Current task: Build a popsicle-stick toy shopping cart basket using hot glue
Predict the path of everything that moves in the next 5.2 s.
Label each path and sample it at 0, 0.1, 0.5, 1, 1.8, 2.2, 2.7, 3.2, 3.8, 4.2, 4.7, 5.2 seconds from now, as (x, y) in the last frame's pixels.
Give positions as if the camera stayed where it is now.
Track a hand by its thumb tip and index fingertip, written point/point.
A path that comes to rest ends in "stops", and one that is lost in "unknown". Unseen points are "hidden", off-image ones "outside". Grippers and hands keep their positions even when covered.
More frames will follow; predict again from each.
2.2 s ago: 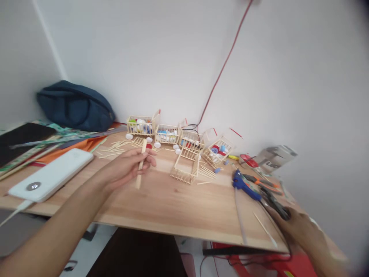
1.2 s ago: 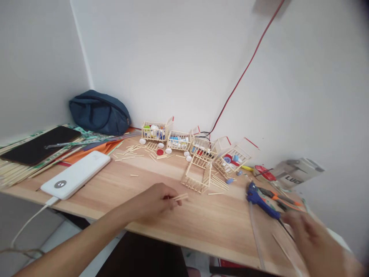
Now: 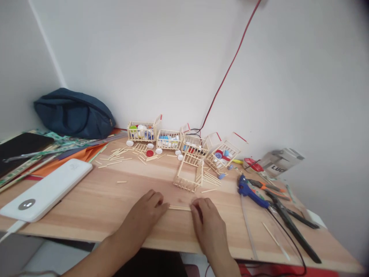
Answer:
short wooden stick: (209, 191) (209, 191) (209, 191) (209, 191) (209, 191) (209, 191) (208, 191) (195, 170) (188, 173) (189, 174) (215, 189) (211, 194)
left hand: (160, 207)/(167, 210) (160, 207)/(167, 211) (157, 205)/(167, 209) (158, 199)/(160, 207) (155, 199)/(157, 205) (156, 198)/(161, 203) (157, 201)/(160, 202) (158, 200)/(160, 202) (157, 200)/(159, 203) (157, 200)/(158, 203) (158, 200)/(159, 200) (160, 201)/(160, 198)
right hand: (194, 205)/(193, 209) (195, 206)/(192, 206) (195, 215)/(189, 205) (196, 214)/(189, 205) (194, 211)/(192, 213) (218, 201)/(212, 199) (214, 189)/(212, 191) (205, 173)/(205, 176) (195, 175)/(197, 177) (195, 174)/(198, 178) (224, 193)/(224, 197) (226, 190)/(224, 195)

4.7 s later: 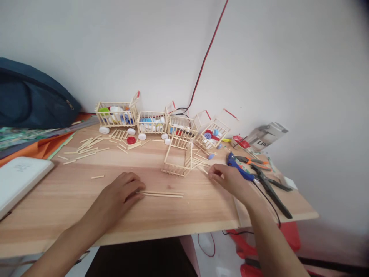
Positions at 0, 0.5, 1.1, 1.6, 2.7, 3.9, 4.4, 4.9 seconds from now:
left hand: (142, 192)/(144, 192) (145, 193)/(146, 189) (145, 192)/(146, 191) (143, 193)/(144, 193) (142, 184)/(148, 182) outside outside unknown
right hand: (213, 173)/(213, 177) (215, 171)/(213, 175) (216, 149)/(218, 139) (219, 147)/(219, 146) (223, 150)/(217, 145) unknown

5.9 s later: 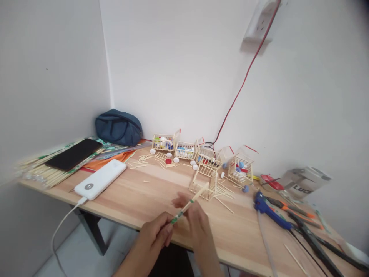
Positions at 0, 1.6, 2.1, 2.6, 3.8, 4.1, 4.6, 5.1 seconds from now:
pair of long wooden chopsticks: (186, 208) (225, 252) hidden hidden (214, 216) (208, 207) (206, 181) (206, 180)
green-printed clear chopstick wrapper: (182, 212) (223, 197) (322, 212) (320, 228) stops
left hand: (173, 222)/(171, 236) (218, 227)/(207, 235) (186, 215)/(187, 208) (192, 207)/(192, 207) (202, 223)/(201, 235) (193, 200)/(193, 206) (190, 174)/(190, 178) (190, 175)/(191, 179)
right hand: (194, 201)/(182, 199) (212, 215)/(212, 231) (327, 224)/(334, 234) unknown

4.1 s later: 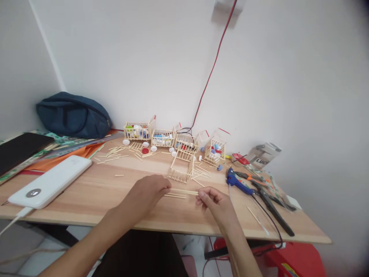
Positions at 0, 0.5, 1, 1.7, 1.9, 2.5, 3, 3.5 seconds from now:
pair of long wooden chopsticks: (183, 192) (182, 167) stops
left hand: (168, 188)/(168, 193) (166, 162)/(166, 166) (166, 163)/(167, 167) (166, 164)/(168, 168) stops
right hand: (198, 190)/(197, 196) (192, 167)/(196, 172) (193, 166)/(196, 172) (193, 167)/(196, 176) (193, 167)/(196, 176) (193, 168)/(195, 176) (193, 168)/(195, 176) (195, 166)/(196, 176)

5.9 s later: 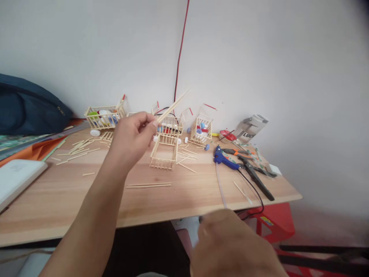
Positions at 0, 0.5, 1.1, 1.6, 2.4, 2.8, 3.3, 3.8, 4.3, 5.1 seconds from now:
pair of long wooden chopsticks: (171, 108) (180, 130) (157, 145) (153, 149) (158, 150) (160, 151) (163, 153) stops
left hand: (157, 126)/(159, 131) (164, 135)/(158, 141) (143, 149)/(138, 153) (139, 152)/(136, 158) (145, 153)/(141, 156) (149, 154)/(144, 155) (149, 154)/(143, 153) (148, 155)/(146, 155) stops
right hand: (184, 257)/(176, 257) (164, 186)/(159, 196) (200, 148)/(193, 154) (196, 150)/(191, 156) (193, 152)/(186, 148) (187, 155)/(181, 148) (181, 159)/(177, 151) (179, 160)/(175, 154) (179, 160)/(174, 155) (176, 165)/(175, 154)

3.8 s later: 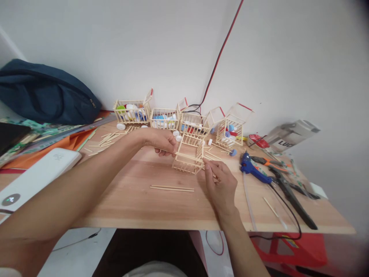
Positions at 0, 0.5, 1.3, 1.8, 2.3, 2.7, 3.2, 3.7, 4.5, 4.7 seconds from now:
pair of long wooden chopsticks: (189, 158) (189, 157) (188, 158) (188, 157) (189, 158) (188, 158) (190, 157) (188, 164) (183, 181) (184, 180)
left hand: (175, 157)/(172, 157) (175, 156)/(170, 156) (175, 156)/(172, 156) (175, 156)/(171, 156) (173, 156)/(172, 157) (175, 156)/(172, 157) (178, 157)/(172, 156) (170, 163)/(164, 165) (179, 180)/(185, 183) (177, 180)/(178, 186)
right hand: (208, 167)/(203, 159) (208, 167)/(202, 159) (204, 171)/(202, 158) (203, 173)/(203, 159) (203, 173)/(203, 159) (203, 172)/(202, 159) (204, 172)/(202, 158) (215, 172)/(210, 161) (183, 182)/(180, 187) (184, 181)/(182, 190)

